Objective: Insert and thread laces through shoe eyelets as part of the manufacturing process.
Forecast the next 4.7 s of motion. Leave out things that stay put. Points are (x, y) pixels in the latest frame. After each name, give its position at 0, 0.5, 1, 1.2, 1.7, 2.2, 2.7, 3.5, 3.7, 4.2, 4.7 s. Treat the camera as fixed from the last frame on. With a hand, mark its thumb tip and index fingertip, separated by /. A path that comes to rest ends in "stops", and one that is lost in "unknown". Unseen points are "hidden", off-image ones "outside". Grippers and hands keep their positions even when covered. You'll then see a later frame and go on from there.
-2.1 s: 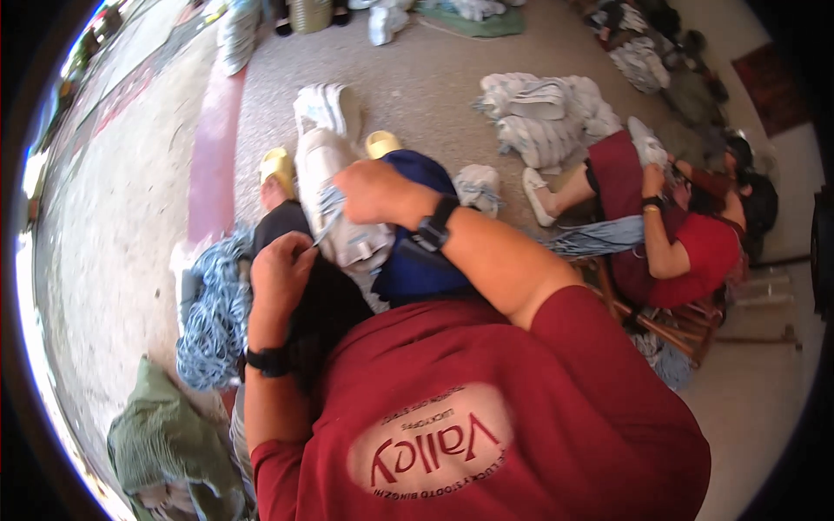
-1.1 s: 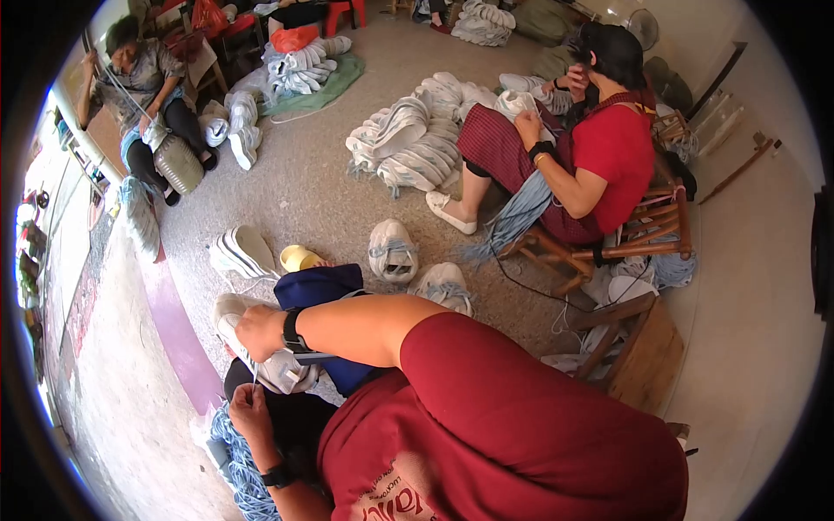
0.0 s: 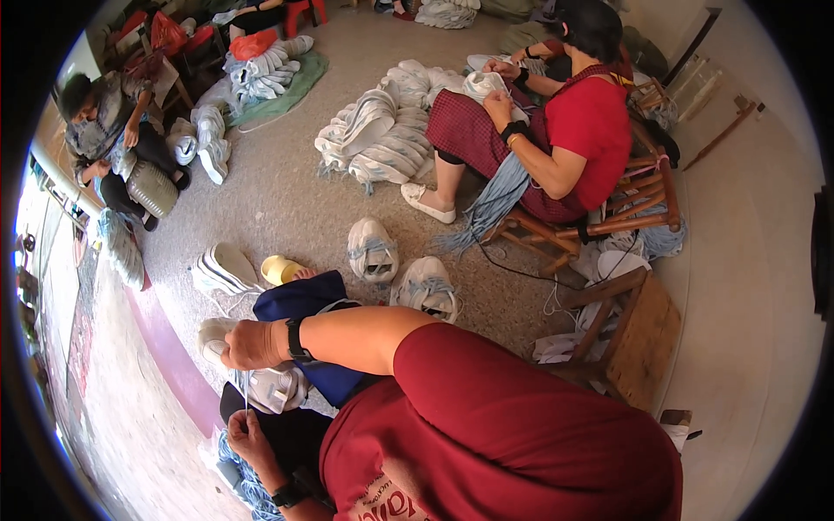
light blue shoelace: (244, 386) (248, 366) (248, 368) (248, 369) (246, 367) (255, 357) (245, 373) (253, 359) (251, 360) (246, 356) (247, 363)
left hand: (248, 413)/(248, 418) (250, 405)/(249, 409) (248, 441)/(249, 448) (262, 433)/(261, 438) (248, 433)/(246, 435) (266, 480)/(263, 478) (260, 519)/(258, 516) outside outside outside (266, 464)/(269, 465)
right hand: (241, 360)/(239, 355) (257, 345)/(258, 342) (268, 356)/(261, 335) (276, 355)/(277, 342) (285, 321)/(285, 321) (385, 254)/(385, 252) (377, 158)/(369, 156) (303, 315)/(306, 311) (355, 269)/(356, 268) (494, 278)/(496, 283) (349, 334)/(356, 327)

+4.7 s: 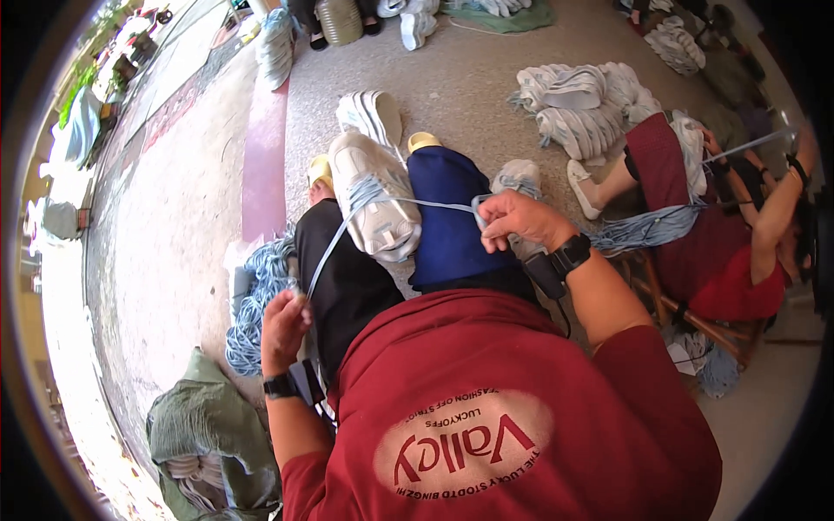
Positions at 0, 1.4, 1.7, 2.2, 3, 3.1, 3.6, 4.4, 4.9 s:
light blue shoelace: (367, 195) (350, 193) (351, 192) (364, 177) (346, 201) (344, 202) (355, 198) (351, 193) (358, 201)
white sneaker upper: (373, 198) (373, 198) (373, 198) (363, 181) (354, 205) (352, 206) (356, 202) (349, 188) (362, 201)
left hand: (298, 298)/(300, 301) (323, 223)/(319, 231) (329, 218)/(326, 228) (363, 201)/(362, 204) (337, 220)/(338, 224) (340, 217)/(341, 221) (348, 208)/(351, 210) (367, 211)/(364, 213) (353, 215)/(349, 216)
right hand: (485, 234)/(495, 233) (369, 191)/(377, 192) (366, 206)/(375, 197) (368, 203)/(372, 202) (361, 218)/(358, 215) (362, 218)/(359, 214) (370, 210)/(358, 204) (369, 204)/(365, 201) (427, 159)/(428, 165)

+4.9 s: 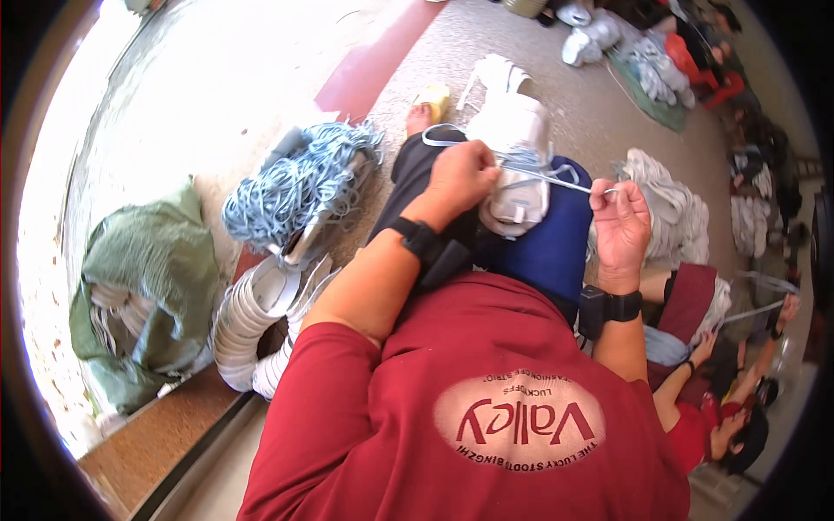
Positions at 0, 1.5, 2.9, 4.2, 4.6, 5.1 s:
light blue shoelace: (520, 164) (510, 161) (487, 156) (527, 164) (515, 160) (519, 158)
left hand: (492, 167)/(485, 165) (476, 153)/(472, 148) (470, 128)/(475, 121) (186, 120)/(180, 107) (383, 134)/(382, 144) (487, 176)/(484, 171)
right hand: (614, 191)/(609, 194) (540, 174)/(542, 171) (502, 142)/(505, 138) (777, 183)/(771, 177) (604, 168)/(606, 173) (549, 195)/(542, 198)

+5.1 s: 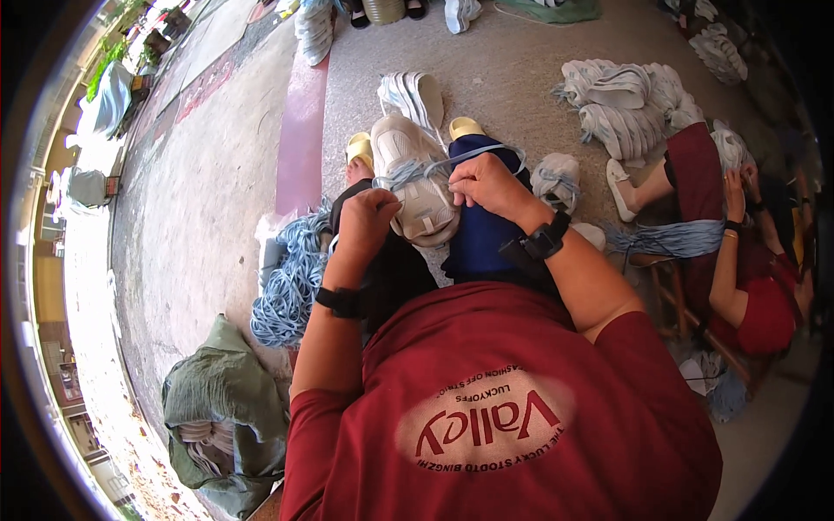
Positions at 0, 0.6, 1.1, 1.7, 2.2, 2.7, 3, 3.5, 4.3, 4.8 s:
light blue shoelace: (409, 172) (413, 169) (411, 170) (426, 166) (401, 177) (398, 178) (399, 173) (398, 176) (418, 167) (405, 177)
left hand: (395, 204)/(392, 201) (406, 196)/(406, 195) (405, 194)/(404, 188) (411, 179)/(412, 179) (438, 253)/(437, 258) (423, 235)/(422, 238) (404, 199)/(403, 198) (405, 203)/(401, 200) (407, 188)/(409, 175) (388, 200)/(387, 203)
right hand: (454, 184)/(451, 191) (456, 190)/(450, 194) (459, 188)/(453, 192) (449, 183)/(442, 186) (437, 186)/(439, 188) (434, 187)/(433, 188) (427, 184)/(423, 185) (429, 184)/(422, 183) (431, 190)/(423, 186) (419, 187)/(414, 181)

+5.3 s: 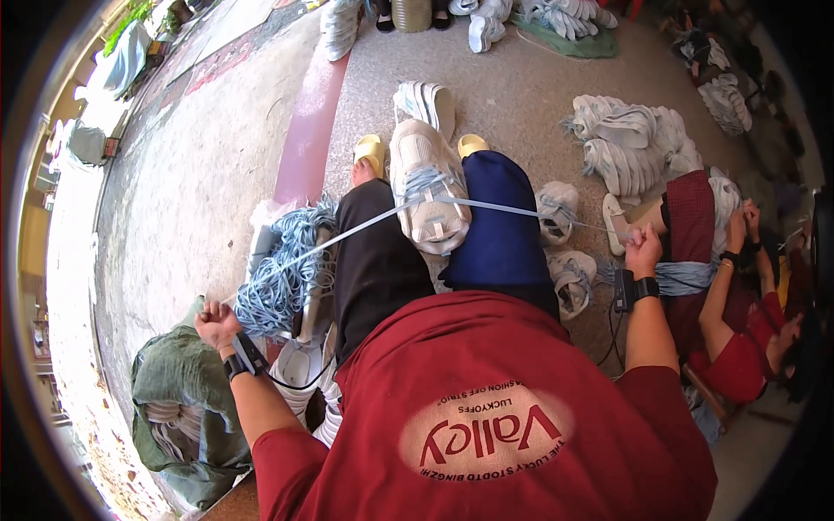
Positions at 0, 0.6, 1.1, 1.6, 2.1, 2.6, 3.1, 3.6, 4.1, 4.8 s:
left hand: (203, 304)/(208, 314) (397, 202)/(393, 195) (398, 187)/(402, 187) (392, 179)/(387, 184) (402, 181)/(402, 197) (409, 217)/(394, 198) (398, 213)/(388, 195) (357, 238)/(357, 239) (411, 218)/(404, 203) (401, 218)/(396, 205)
right hand: (641, 217)/(642, 229) (455, 184)/(458, 178) (443, 171)/(442, 180) (440, 179)/(450, 191) (455, 197)/(467, 190) (481, 184)/(482, 185) (488, 188)/(488, 184) (537, 200)/(537, 193) (447, 190)/(442, 189) (433, 199)/(432, 193)

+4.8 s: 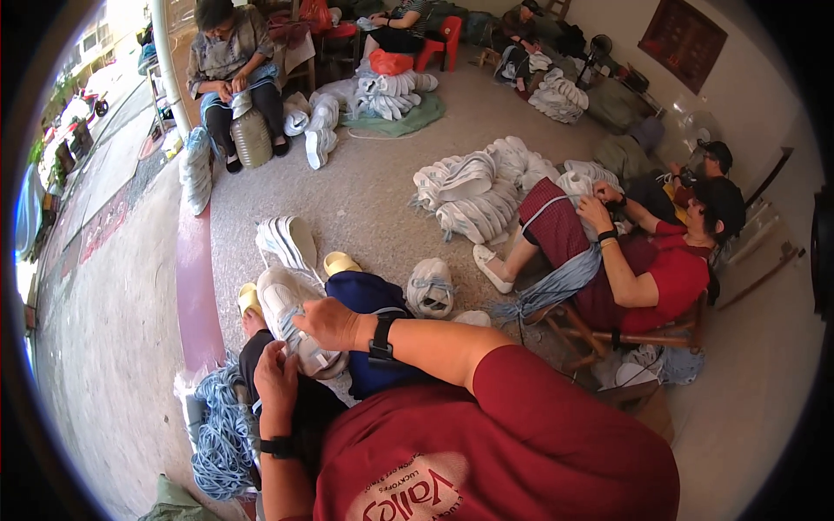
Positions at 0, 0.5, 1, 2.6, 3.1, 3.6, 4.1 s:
left hand: (291, 358)/(283, 348) (291, 359)/(281, 347) (292, 363)/(281, 354) (297, 353)/(289, 350) (291, 345)/(287, 358) (282, 393)/(275, 401) (295, 336)/(294, 336)
right hand: (309, 331)/(306, 327) (306, 329)/(304, 325) (307, 319)/(303, 313) (312, 312)/(317, 316) (319, 316)/(325, 315) (323, 319)/(322, 306) (327, 323)/(334, 315)

